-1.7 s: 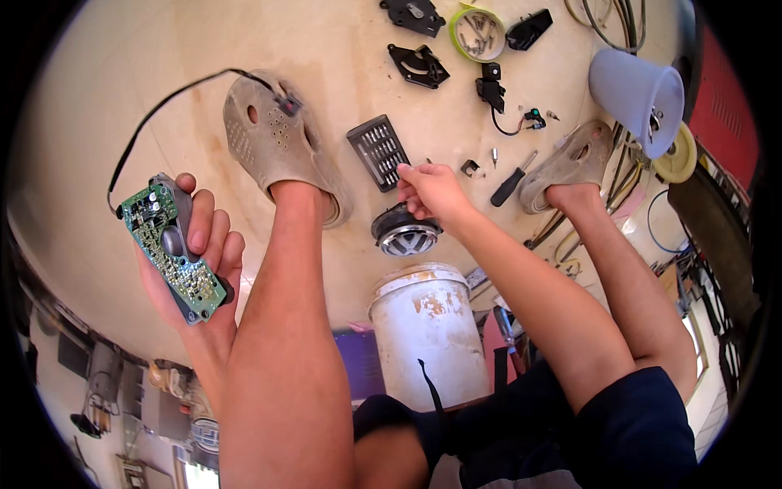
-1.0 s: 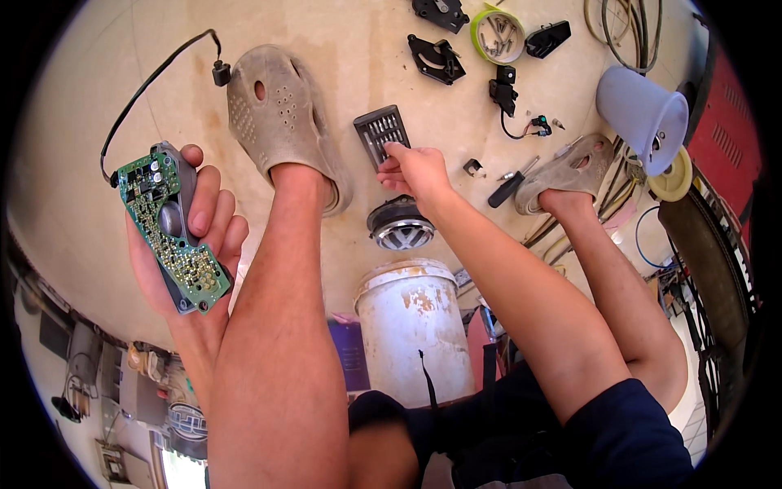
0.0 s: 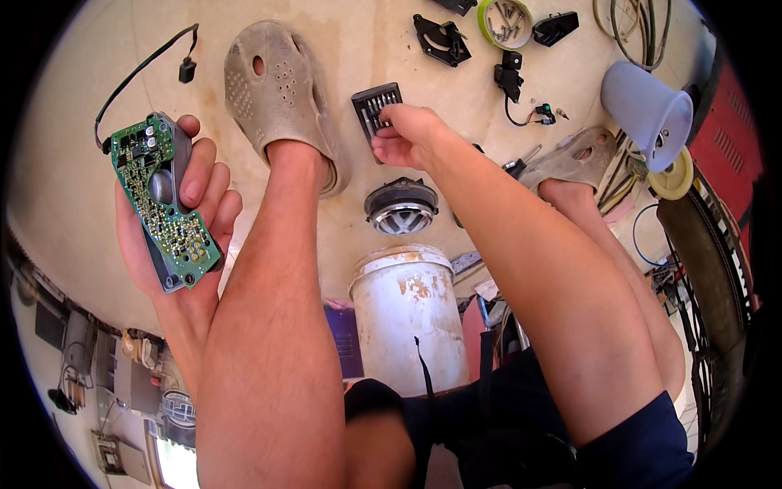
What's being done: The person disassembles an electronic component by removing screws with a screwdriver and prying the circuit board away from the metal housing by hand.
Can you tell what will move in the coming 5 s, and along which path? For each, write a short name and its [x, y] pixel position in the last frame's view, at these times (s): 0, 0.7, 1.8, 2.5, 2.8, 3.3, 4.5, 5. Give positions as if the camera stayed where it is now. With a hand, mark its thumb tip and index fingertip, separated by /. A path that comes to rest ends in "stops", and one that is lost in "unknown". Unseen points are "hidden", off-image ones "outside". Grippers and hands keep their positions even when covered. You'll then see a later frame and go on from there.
green circuit board on metal housing with cable: [161, 202] [167, 202] [173, 198] [169, 207] [171, 206] [168, 221] [187, 203] [188, 203]
black screwdriver bit case: [379, 116] [379, 116] [379, 116] [367, 114] [371, 80] [381, 105] stops
left hand: [131, 149]/[198, 117] [132, 152]/[203, 120] [142, 152]/[208, 120] [139, 158]/[203, 126] [140, 157]/[207, 125] [130, 169]/[201, 134] [148, 150]/[223, 119] [150, 149]/[226, 118]
right hand: [381, 115]/[382, 129] [377, 129]/[376, 138] [374, 134]/[379, 159] [384, 139]/[369, 108] [362, 91]/[395, 58] [390, 99]/[413, 124] [416, 115]/[415, 105] [414, 104]/[407, 98]

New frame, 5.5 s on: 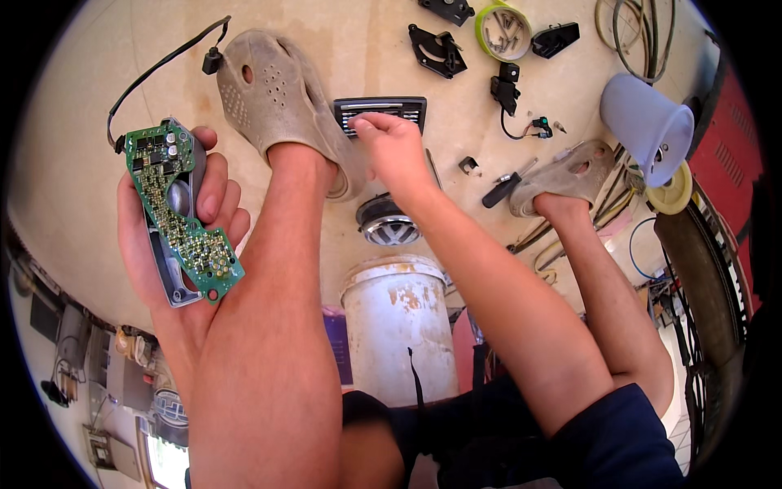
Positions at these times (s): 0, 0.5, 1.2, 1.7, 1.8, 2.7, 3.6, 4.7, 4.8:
green circuit board on metal housing with cable: [178, 210] [180, 206] [180, 204] [176, 201] [177, 200] [180, 200] hidden [185, 192] [123, 241]
silver precision screwdriver: [380, 104] [380, 104] [380, 104] [380, 104] [380, 104] [384, 104] [378, 106] [360, 31] [440, 12]
left hand: [140, 156]/[215, 131] [148, 153]/[219, 129] [148, 148]/[221, 124] [151, 142]/[221, 124] stops
right hand: [363, 121]/[355, 123] [408, 119]/[403, 109] [516, 131]/[498, 130] [506, 192]/[515, 180] [500, 190]/[511, 178] [430, 116]/[433, 110] [418, 105]/[413, 105] [387, 52]/[392, 52] [477, 53]/[469, 54]

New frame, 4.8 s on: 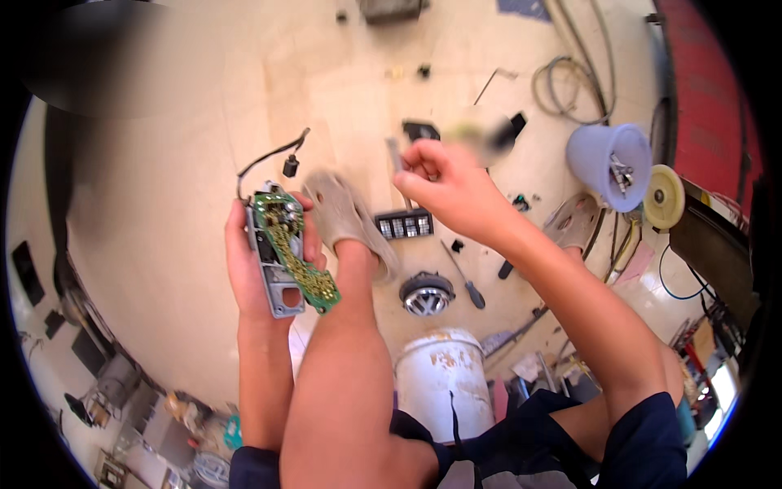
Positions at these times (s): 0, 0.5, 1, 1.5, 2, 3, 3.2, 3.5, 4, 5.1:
green circuit board on metal housing with cable: [283, 249] hidden hidden hidden hidden [690, 342] [685, 331] [728, 344] [729, 320] [741, 322]

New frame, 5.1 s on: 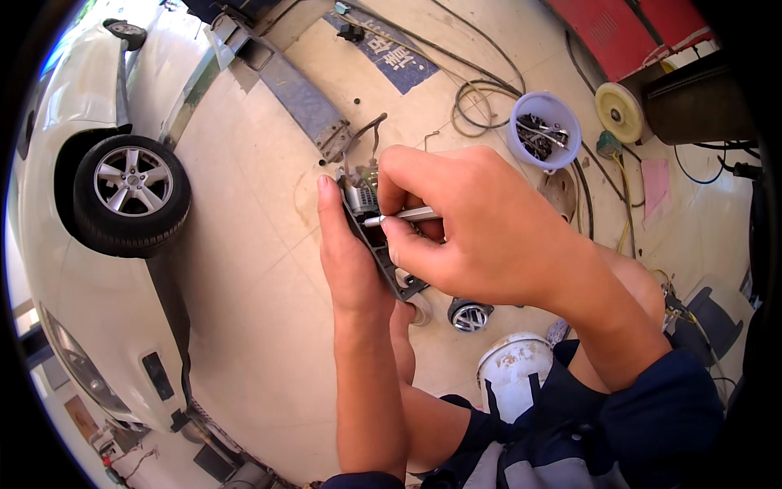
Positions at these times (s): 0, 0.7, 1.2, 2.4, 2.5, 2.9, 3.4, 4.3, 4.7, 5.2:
green circuit board on metal housing with cable: [376, 232] [412, 256] [421, 251] [422, 263] [421, 270] [428, 322] [431, 289] [407, 243] [414, 246] [402, 252]
silver precision screwdriver: [411, 215] [420, 208] [424, 214] hidden hidden hidden hidden [424, 269] [428, 260] [435, 260]
left hand: [325, 184]/[380, 183] [364, 183]/[405, 189] [379, 188]/[425, 199] [368, 194]/[411, 196] [369, 196]/[411, 197] [362, 205]/[408, 205] [367, 204]/[426, 202] [385, 218]/[396, 232] [394, 218]/[401, 249] [377, 212]/[403, 245]
right hand: [404, 223]/[412, 211] [413, 198]/[405, 172] [420, 162]/[421, 161] [397, 180]/[463, 195] [394, 190]/[461, 200] [395, 244]/[455, 229] [375, 203]/[380, 181] [439, 275]/[453, 298] [447, 266]/[458, 277] [444, 259]/[440, 291]

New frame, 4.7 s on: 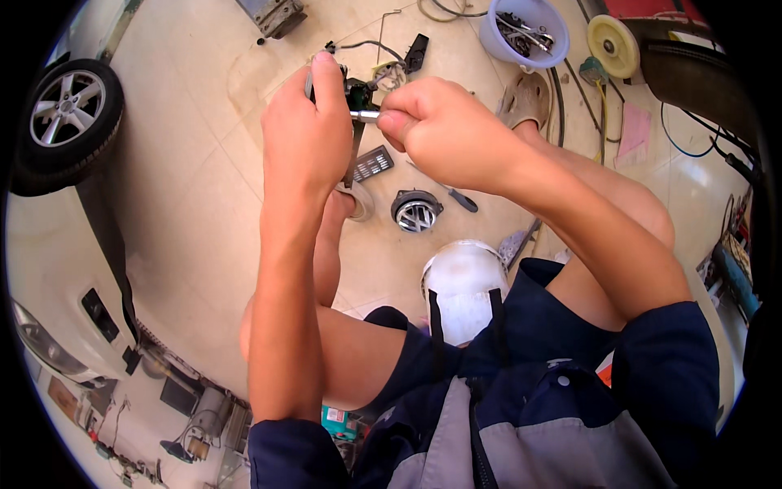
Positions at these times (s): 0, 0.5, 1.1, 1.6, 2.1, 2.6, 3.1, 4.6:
green circuit board on metal housing with cable: [351, 98] [332, 99] [373, 118] [368, 143] [364, 160] [356, 150] [355, 167] [337, 76]
silver precision screwdriver: [369, 116] [378, 104] [388, 131] [378, 134] [379, 134] hidden hidden [400, 34]
left hand: [324, 56]/[333, 103] [300, 41]/[335, 91] [358, 69]/[358, 118] [356, 87]/[358, 131] [362, 111]/[371, 149] [349, 79]/[377, 100] [327, 72]/[373, 89] [274, 3]/[342, 1]
right hand: [395, 126]/[410, 144] [391, 103]/[383, 152] [397, 138]/[417, 162] [388, 141]/[399, 163] [404, 156]/[410, 146] [414, 80]/[405, 77] [392, 100]/[398, 76] [426, 4]/[400, 18]

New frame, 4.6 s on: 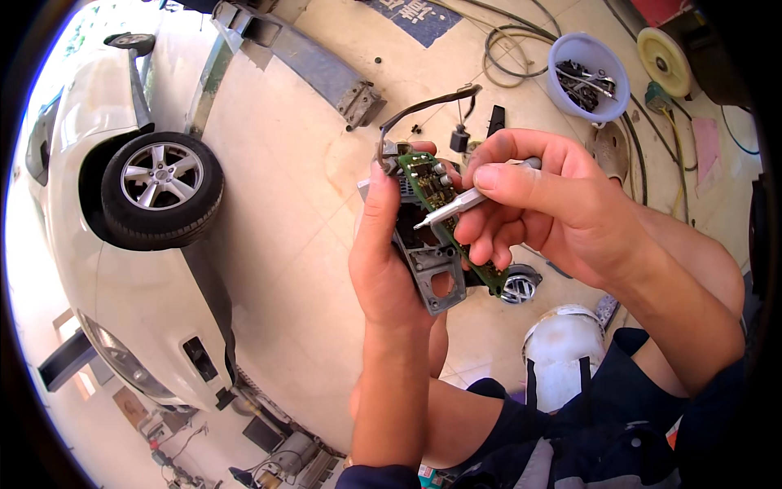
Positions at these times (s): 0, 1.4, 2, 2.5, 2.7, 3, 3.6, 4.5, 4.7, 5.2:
green circuit board on metal housing with cable: [428, 229] [420, 221] [330, 262] [299, 276] [337, 279] [367, 271] [373, 280] stops
silver precision screwdriver: [472, 198] [479, 156] [483, 252] hidden hidden hidden [502, 266] stops
left hand: [360, 168]/[417, 146] [349, 158]/[408, 148] [250, 231]/[274, 205] [270, 276]/[286, 255] [310, 269]/[326, 253] [345, 262]/[361, 249] [352, 270]/[367, 256] stops
right hand: [488, 168]/[470, 174] [518, 136]/[495, 138] [486, 262]/[482, 262] [495, 259]/[500, 266] [491, 252]/[496, 262] [481, 250]/[483, 257] [482, 238]/[484, 241] [479, 237]/[484, 245] [482, 239]/[487, 255] [491, 246]/[490, 251]

